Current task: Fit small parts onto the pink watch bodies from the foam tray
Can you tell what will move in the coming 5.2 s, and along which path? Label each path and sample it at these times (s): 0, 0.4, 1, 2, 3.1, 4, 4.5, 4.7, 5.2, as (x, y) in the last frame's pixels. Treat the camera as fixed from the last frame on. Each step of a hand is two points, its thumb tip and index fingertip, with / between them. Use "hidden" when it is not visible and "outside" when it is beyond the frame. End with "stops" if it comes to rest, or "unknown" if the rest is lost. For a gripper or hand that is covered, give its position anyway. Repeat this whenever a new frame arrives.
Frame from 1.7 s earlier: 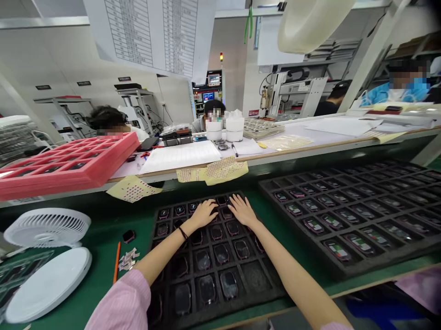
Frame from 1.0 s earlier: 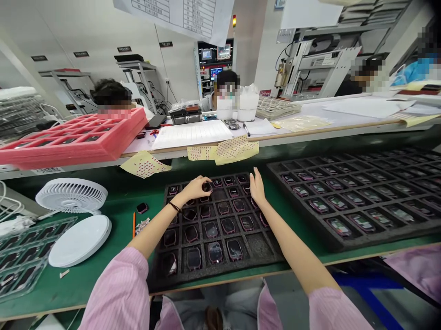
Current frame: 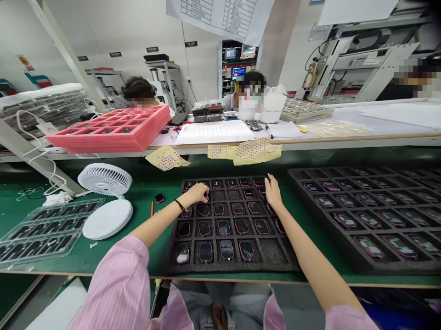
stack of pink watch bodies: (206, 196) (190, 198) (194, 208) (192, 213) (192, 218) (191, 219) (196, 211) stops
left hand: (205, 202)/(208, 197) (187, 203)/(193, 195) (193, 213)/(198, 197) (164, 225)/(164, 227) (183, 226)/(185, 228) (166, 219)/(165, 219) (186, 211)/(184, 209) (190, 206)/(186, 207) (193, 203)/(191, 208)
right hand: (267, 180)/(267, 174) (265, 182)/(264, 175) (193, 202)/(193, 196) (193, 206)/(186, 205) (189, 210)/(181, 213) (190, 210)/(180, 211) (197, 204)/(192, 197) (197, 204)/(193, 197) (197, 204)/(197, 195)

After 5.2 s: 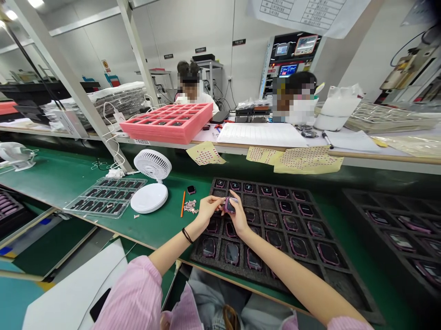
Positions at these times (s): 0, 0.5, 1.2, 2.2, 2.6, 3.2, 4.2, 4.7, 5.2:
stack of pink watch bodies: (229, 204) (232, 204) (225, 208) (224, 212) (224, 212) (223, 216) (220, 215) (223, 210) (230, 204)
left hand: (227, 198)/(223, 202) (229, 201)/(232, 198) (192, 204)/(193, 203) (217, 213)/(221, 214) (218, 213)/(222, 214) (220, 215)/(219, 213) (197, 204)/(195, 203) (208, 203)/(204, 202) (228, 199)/(228, 199)
right hand: (230, 200)/(230, 191) (236, 198)/(237, 188) (226, 201)/(230, 190) (222, 202)/(219, 209) (222, 202)/(220, 209) (221, 205)/(214, 211) (220, 206)/(208, 207) (225, 202)/(218, 194) (232, 200)/(233, 189)

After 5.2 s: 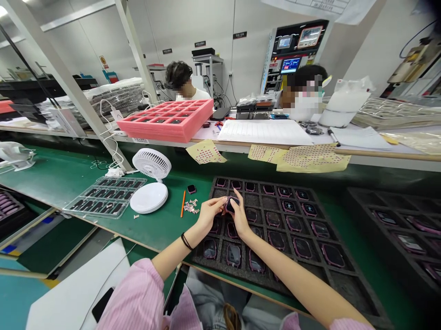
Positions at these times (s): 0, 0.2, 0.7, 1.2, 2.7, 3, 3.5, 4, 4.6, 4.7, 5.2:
stack of pink watch bodies: (231, 204) (233, 203) (238, 202) (243, 198) (271, 197) (269, 198) (268, 197) (268, 198) (267, 198) (266, 198) (262, 198)
pink watch body: hidden hidden hidden hidden (239, 188) (242, 195) (243, 195) (243, 195) (242, 194) (241, 194) (223, 189)
left hand: (229, 200)/(229, 199) (229, 199)/(230, 198) (234, 211)/(233, 196) (240, 211)/(245, 189) (252, 188)/(245, 178) (246, 189)/(249, 184) (245, 192)/(251, 186) (245, 192)/(250, 186) (243, 192)/(249, 186) (243, 192)/(249, 186) (224, 191)/(231, 186)
right hand: (233, 200)/(234, 188) (235, 199)/(237, 189) (239, 198)/(241, 188) (246, 194)/(247, 181) (264, 195)/(264, 191) (263, 196)/(263, 192) (261, 198)/(261, 193) (261, 198)/(261, 194) (260, 198)/(260, 193) (260, 198)/(260, 193) (256, 200)/(256, 194)

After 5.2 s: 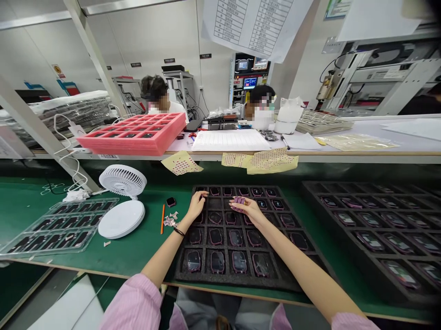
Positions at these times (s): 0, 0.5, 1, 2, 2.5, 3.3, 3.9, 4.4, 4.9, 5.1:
stack of pink watch bodies: hidden hidden hidden (218, 216) (197, 216) (232, 216) (254, 219) (225, 211) (210, 221) (213, 219)
left hand: (204, 201)/(210, 195) (227, 212)/(231, 195) (236, 209)/(237, 195) (220, 224)/(219, 213) (196, 223)/(204, 214) (229, 223)/(236, 215) (250, 223)/(256, 216) (225, 217)/(229, 201) (195, 224)/(195, 212) (172, 225)/(173, 224)
right hand: (233, 205)/(233, 199) (232, 205)/(231, 201) (244, 190)/(239, 192) (228, 213)/(228, 201) (238, 202)/(236, 194) (254, 191)/(250, 185) (256, 190)/(251, 185) (227, 209)/(224, 198) (208, 214)/(204, 211) (213, 210)/(205, 211)

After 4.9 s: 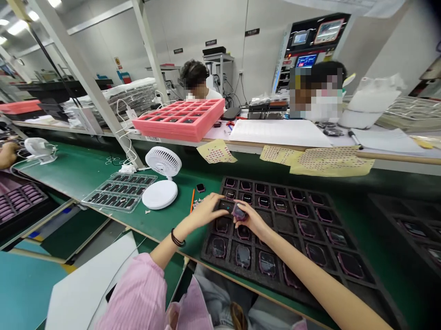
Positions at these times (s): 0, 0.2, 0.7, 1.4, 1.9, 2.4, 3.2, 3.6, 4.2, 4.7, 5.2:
stack of pink watch bodies: (239, 212) (243, 211) (244, 210) (245, 210) (250, 206) (247, 209) (245, 210) (246, 211) (244, 212) (252, 207) (248, 210)
left hand: (224, 212)/(225, 200) (201, 207)/(202, 206) (201, 207)/(202, 210) (237, 206)/(233, 207) (241, 202)/(241, 206) (238, 202)/(236, 208) (207, 209)/(208, 210) (226, 208)/(221, 207) (241, 214)/(233, 207) (248, 209)/(249, 201) (235, 215)/(238, 207)
right hand: (238, 205)/(234, 201) (244, 202)/(235, 201) (245, 202)/(235, 201) (247, 203)/(239, 196) (254, 199)/(244, 190) (250, 202)/(238, 194) (249, 202)/(239, 197) (249, 203)/(240, 196) (246, 206)/(240, 195) (255, 200)/(248, 194) (250, 202)/(243, 199)

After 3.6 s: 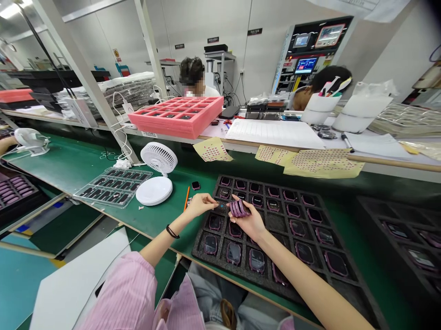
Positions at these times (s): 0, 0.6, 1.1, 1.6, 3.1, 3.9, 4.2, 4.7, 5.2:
stack of pink watch bodies: (239, 209) (237, 210) (244, 206) (241, 209) (238, 217) (238, 218) (235, 220) (230, 223) (231, 222)
left hand: (219, 206)/(215, 205) (233, 212)/(226, 205) (240, 207)/(242, 199) (228, 213)/(232, 205) (229, 221)/(234, 222) (229, 221)/(235, 222) (229, 220)/(231, 219) (214, 201)/(212, 200) (199, 209)/(197, 207)
right hand: (242, 201)/(233, 195) (238, 205)/(234, 193) (248, 198)/(241, 193) (243, 201)/(237, 198) (235, 208)/(232, 215) (235, 208)/(232, 216) (232, 210)/(229, 219) (228, 213)/(216, 212) (230, 212)/(217, 211)

